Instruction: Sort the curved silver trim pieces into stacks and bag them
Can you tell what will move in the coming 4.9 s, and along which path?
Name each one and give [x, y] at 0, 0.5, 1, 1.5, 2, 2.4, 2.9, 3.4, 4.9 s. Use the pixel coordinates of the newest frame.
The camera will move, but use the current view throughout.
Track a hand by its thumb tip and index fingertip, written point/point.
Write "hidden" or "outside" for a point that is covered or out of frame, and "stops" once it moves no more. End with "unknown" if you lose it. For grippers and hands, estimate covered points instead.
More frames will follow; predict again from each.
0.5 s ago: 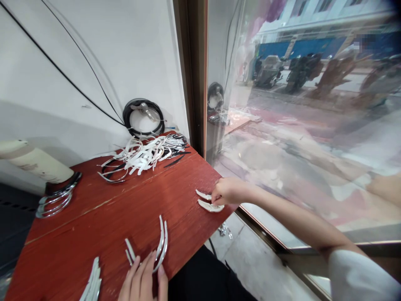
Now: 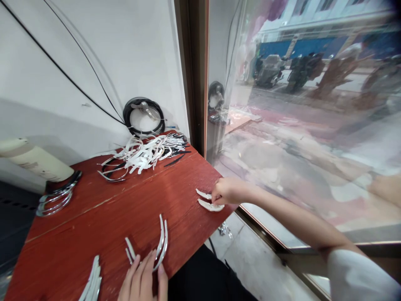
curved silver trim piece: hidden hidden hidden [166, 154] [202, 186] [209, 194] stops
right hand: [216, 202]/[218, 207] [215, 197]/[216, 202] [170, 166]/[166, 165] [163, 157]/[165, 157] [201, 189]/[201, 189] [205, 192]/[202, 192] [161, 157]/[159, 157] [149, 150]/[149, 156] [152, 161]/[151, 163]

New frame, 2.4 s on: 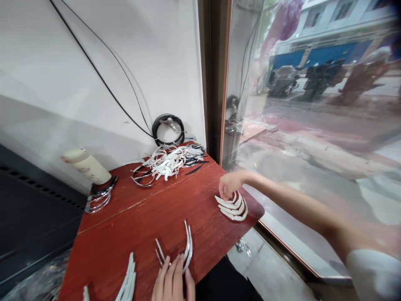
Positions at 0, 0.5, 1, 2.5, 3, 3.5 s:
curved silver trim piece: hidden hidden hidden hidden [173, 167] [209, 178]
right hand: [226, 199]/[223, 199] [184, 165]/[182, 164] [177, 158]/[177, 164] [177, 168]/[175, 170] [171, 165]/[173, 166] [197, 174]/[206, 176]

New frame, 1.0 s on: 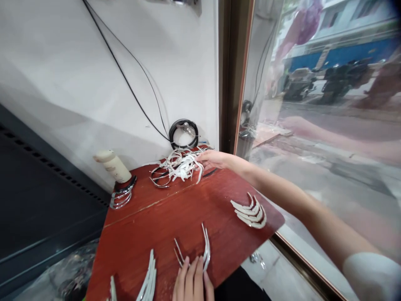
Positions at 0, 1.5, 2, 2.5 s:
curved silver trim piece: hidden hidden [189, 169] [226, 180]
right hand: [195, 160]/[195, 165] [193, 170]/[191, 171] [187, 167]/[189, 167] [214, 176]/[222, 178]

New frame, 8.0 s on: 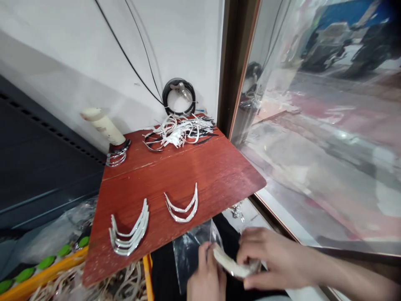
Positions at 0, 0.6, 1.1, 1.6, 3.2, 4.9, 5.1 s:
stack of curved silver trim pieces: [236, 268] [222, 242] [220, 260] outside hidden hidden hidden
clear plastic bag: [195, 250] [198, 247] [199, 259] outside hidden hidden hidden
left hand: [213, 272]/[215, 245] [220, 273]/[222, 242] [213, 294]/[217, 255] outside unknown
right hand: [246, 285]/[243, 271] [224, 260]/[218, 257] [220, 273]/[219, 260] unknown

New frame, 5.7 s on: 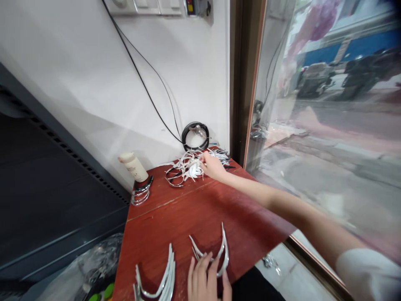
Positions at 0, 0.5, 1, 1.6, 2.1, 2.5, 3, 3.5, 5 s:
curved silver trim piece: [202, 161] [249, 236] [250, 242] stops
curved silver trim piece: hidden hidden [198, 171] [228, 199] [244, 238] [250, 242] stops
curved silver trim piece: hidden hidden hidden hidden hidden hidden hidden [192, 158] [208, 257]
left hand: [218, 270]/[219, 258] [219, 268]/[218, 256] [220, 271]/[218, 256] [264, 259]/[267, 246] [257, 255]/[260, 241] [260, 255]/[261, 239] [254, 255]/[261, 241] [253, 251]/[260, 242] [221, 277]/[217, 269]
right hand: [204, 164]/[202, 162] [260, 246]/[246, 244] [200, 176]/[199, 176] [223, 199]/[224, 201] [253, 238]/[250, 241] [220, 180]/[216, 182] [194, 166]/[196, 162] [192, 166]/[192, 166] [216, 260]/[218, 260]

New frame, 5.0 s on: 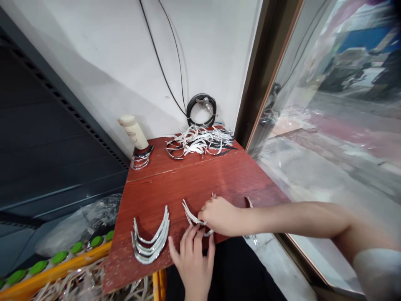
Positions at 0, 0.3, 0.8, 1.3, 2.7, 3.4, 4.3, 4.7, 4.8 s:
curved silver trim piece: hidden hidden [197, 147] [209, 165] [233, 211] [233, 211] hidden hidden hidden
curved silver trim piece: hidden hidden hidden hidden [183, 145] [232, 174] [233, 207] stops
left hand: [209, 236]/[206, 231] [206, 237]/[206, 231] [246, 229]/[249, 219] [243, 222]/[247, 214] [253, 227]/[244, 213] [251, 226]/[244, 212] [247, 223]/[243, 210] [248, 224]/[243, 210] [248, 226]/[245, 212]
right hand: [205, 224]/[206, 224] [198, 192]/[196, 190] [193, 148]/[195, 146] [213, 167]/[212, 170] [179, 143]/[181, 142] [220, 171]/[216, 173] [239, 206]/[236, 209] [241, 206]/[238, 210] [242, 206]/[239, 211]

